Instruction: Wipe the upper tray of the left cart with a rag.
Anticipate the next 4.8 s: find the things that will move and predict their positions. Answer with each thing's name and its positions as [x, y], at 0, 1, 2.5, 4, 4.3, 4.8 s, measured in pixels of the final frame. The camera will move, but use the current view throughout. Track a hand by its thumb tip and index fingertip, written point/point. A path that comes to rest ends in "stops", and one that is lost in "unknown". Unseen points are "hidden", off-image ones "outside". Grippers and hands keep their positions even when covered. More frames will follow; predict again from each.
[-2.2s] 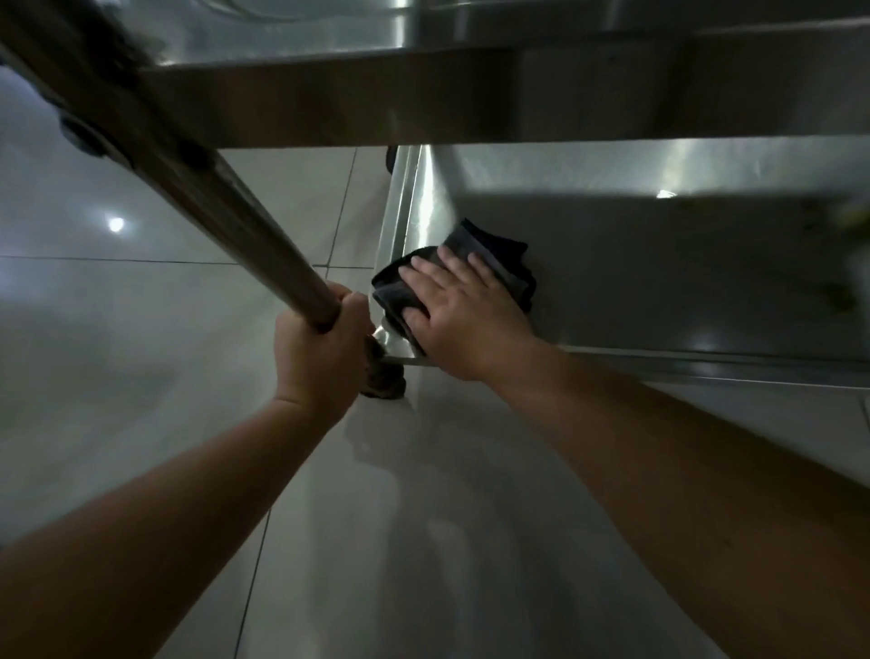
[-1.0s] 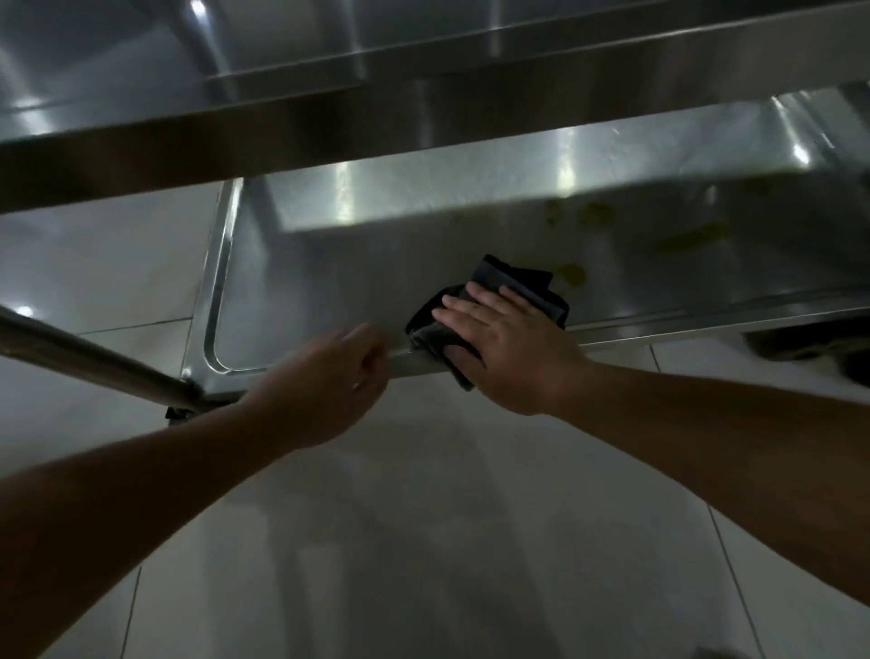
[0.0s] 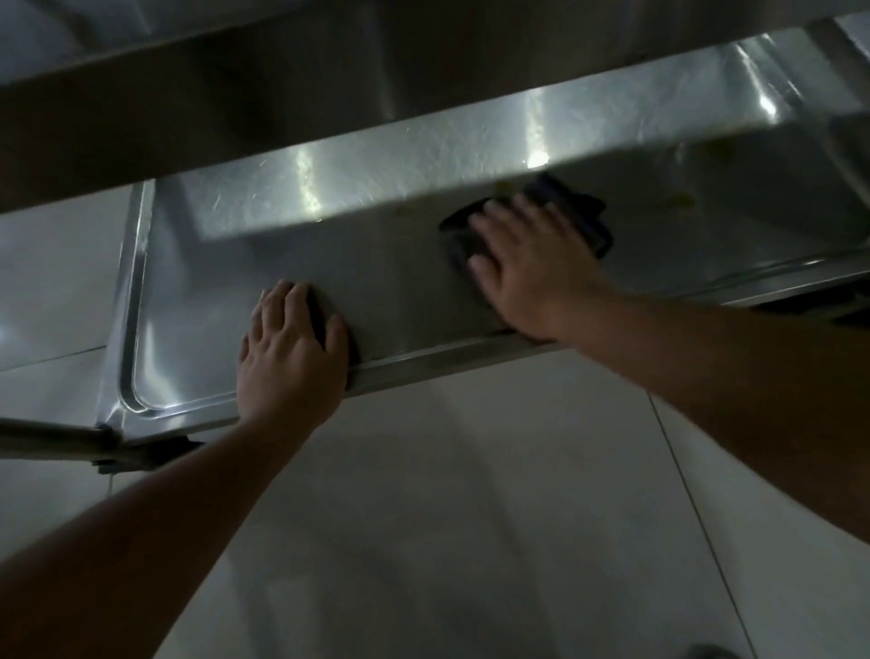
dark gray rag: [527, 231] [519, 154] [685, 237] [519, 198] [709, 119] [679, 163]
left hand: [335, 315]/[305, 283] [332, 328]/[300, 288] [453, 283]/[427, 257] [461, 290]/[425, 242] stops
right hand: [477, 254]/[481, 214] [456, 162]/[476, 146] [620, 248]/[622, 209] [487, 245]/[461, 215] [648, 114]/[658, 106] [632, 198]/[617, 166]

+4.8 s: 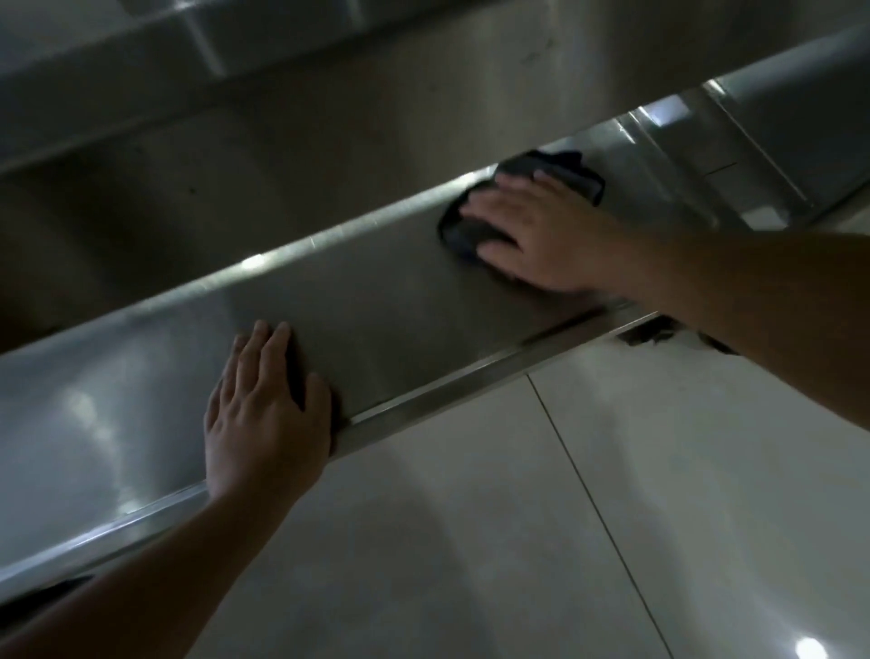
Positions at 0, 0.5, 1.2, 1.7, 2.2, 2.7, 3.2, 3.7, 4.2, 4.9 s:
dark gray rag: [522, 201] [483, 263] [421, 361] [431, 361] [159, 486] [202, 622] outside hidden hidden hidden
left hand: [312, 370]/[268, 323] [316, 369]/[270, 320] [313, 366]/[278, 323] [92, 565]/[95, 495] [131, 572]/[55, 482] [118, 622]/[85, 506] outside unknown
right hand: [481, 245]/[470, 207] [488, 176]/[489, 156] [371, 425]/[366, 373] [382, 421]/[394, 363] [157, 548]/[108, 523] [164, 629]/[178, 596] outside unknown

